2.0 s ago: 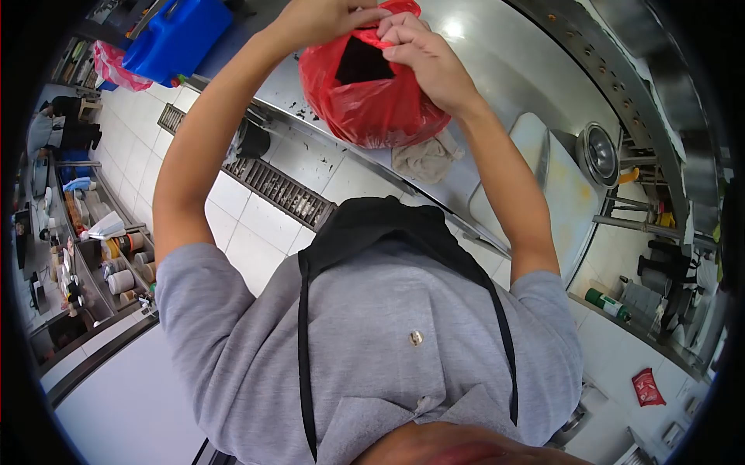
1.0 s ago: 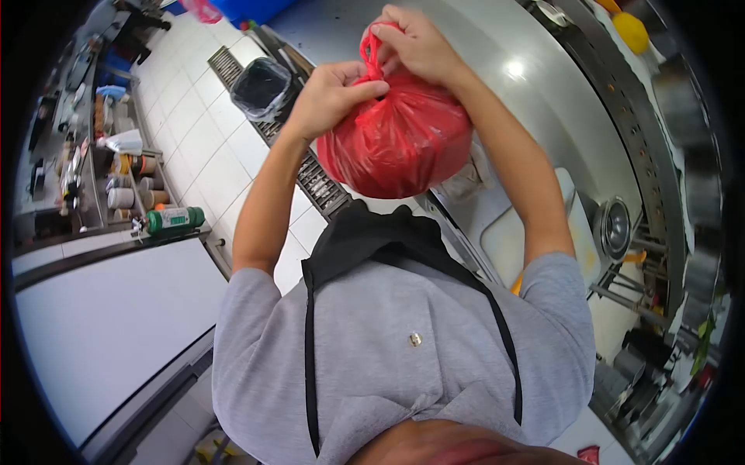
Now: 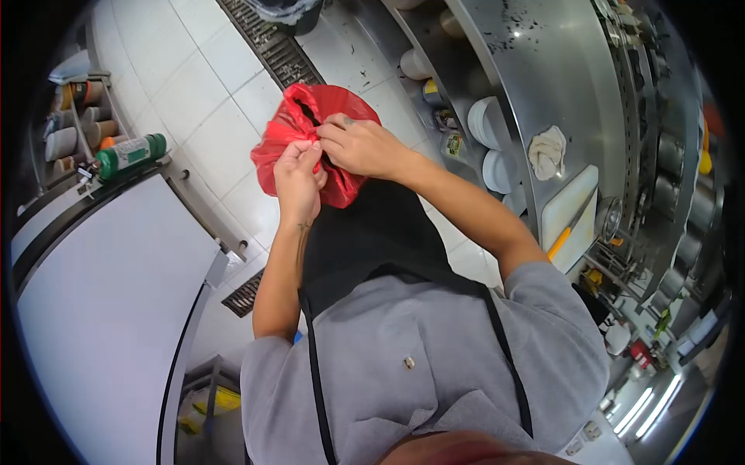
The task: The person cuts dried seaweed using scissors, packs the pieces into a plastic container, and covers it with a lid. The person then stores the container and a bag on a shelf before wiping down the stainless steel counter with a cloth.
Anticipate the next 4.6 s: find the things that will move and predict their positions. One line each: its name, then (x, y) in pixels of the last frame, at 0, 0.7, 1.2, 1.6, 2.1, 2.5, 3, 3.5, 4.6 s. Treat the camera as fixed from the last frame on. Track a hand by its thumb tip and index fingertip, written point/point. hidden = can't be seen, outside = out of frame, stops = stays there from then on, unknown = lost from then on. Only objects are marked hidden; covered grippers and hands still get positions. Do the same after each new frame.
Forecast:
large full red plastic bag: (314, 139) (341, 106) (385, 113) (412, 127) (449, 57) (475, 34) stops
plastic container with orange lid: (454, 23) (454, 23) (470, 29) (449, 25) (333, 50) (320, 72) (326, 77) (300, 85) (272, 88)
left hand: (317, 142)/(320, 146) (341, 109)/(326, 103) (464, 33)/(462, 13) (447, 35)/(438, 17) (333, 66)/(311, 56) (323, 88)/(302, 81) (331, 92)/(310, 88) (305, 102)/(283, 101) (278, 100)/(260, 106)
right hand: (334, 152)/(330, 144) (348, 116)/(346, 110) (403, 123)/(405, 117) (430, 156)/(439, 153) (480, 47)/(486, 41) (506, 29)/(516, 27) (483, 37)/(493, 34) (433, 14)/(436, 8) outside

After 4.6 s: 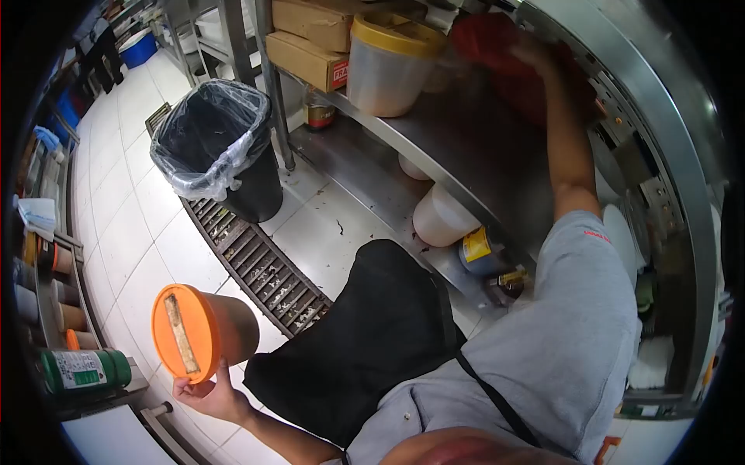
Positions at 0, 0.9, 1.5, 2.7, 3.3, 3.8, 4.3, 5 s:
plastic container with orange lid: (204, 332) (180, 359) (196, 335) hidden (468, 103) (458, 73) hidden hidden
small crumpled red plastic bag: (483, 41) (301, 179) hidden (224, 155) stops
off-white wiping cloth: (714, 244) (714, 244) (714, 244) (714, 244) (714, 244) (714, 244) (715, 237) (699, 219)
left hand: (218, 358)/(187, 373) (194, 382)/(167, 393) (207, 375)/(158, 371) outside outside outside unknown
right hand: (502, 39)/(505, 22) (298, 175)/(289, 151) (303, 257)/(285, 243) unknown

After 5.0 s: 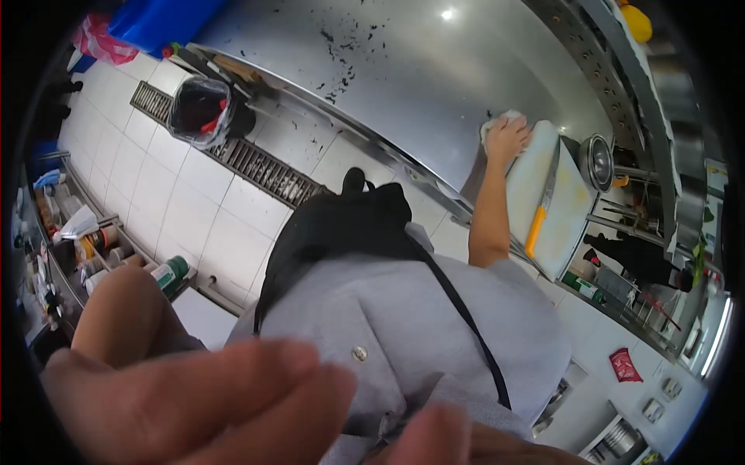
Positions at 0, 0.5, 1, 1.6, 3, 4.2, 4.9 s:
off-white wiping cloth: (501, 128) (376, 71) (463, 75) (312, 7) outside outside (271, 9)
left hand: outside (283, 87)/(272, 75) (341, 56)/(316, 28) (264, 35)/(239, 24) (270, 26)/(241, 16) (259, 29)/(235, 20) (247, 31)/(225, 28)
right hand: (502, 118)/(524, 117) (347, 67)/(383, 47) (460, 62)/(475, 54) (327, 4)/outside outside outside (276, 2)/(259, 5)

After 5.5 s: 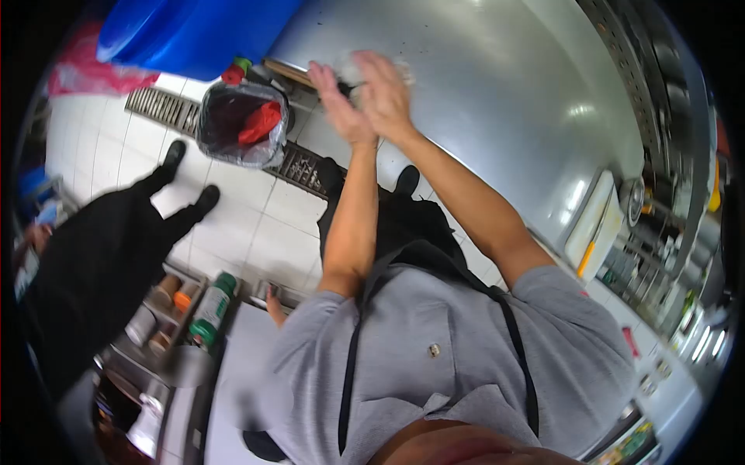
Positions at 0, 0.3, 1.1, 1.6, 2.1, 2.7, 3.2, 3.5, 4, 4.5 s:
off-white wiping cloth: (372, 74) (218, 144) (367, 25) outside (279, 155) (546, 244) (583, 218) stops
left hand: (326, 90)/(319, 64) (224, 134)/(240, 119) (276, 85)/(291, 71) (227, 117)/(240, 115) (246, 149)/(236, 131) (347, 139)/(342, 132) (570, 252)/(555, 245) (621, 463)/(648, 436) (603, 452)/(623, 437) (583, 434)/(599, 426)
right hand: (361, 87)/(353, 59) (215, 154)/(207, 138) (368, 34)/(361, 21) outside (280, 128)/(273, 124) (552, 236)/(557, 234) (653, 335)/(655, 328) (608, 462)/(615, 462) outside outside

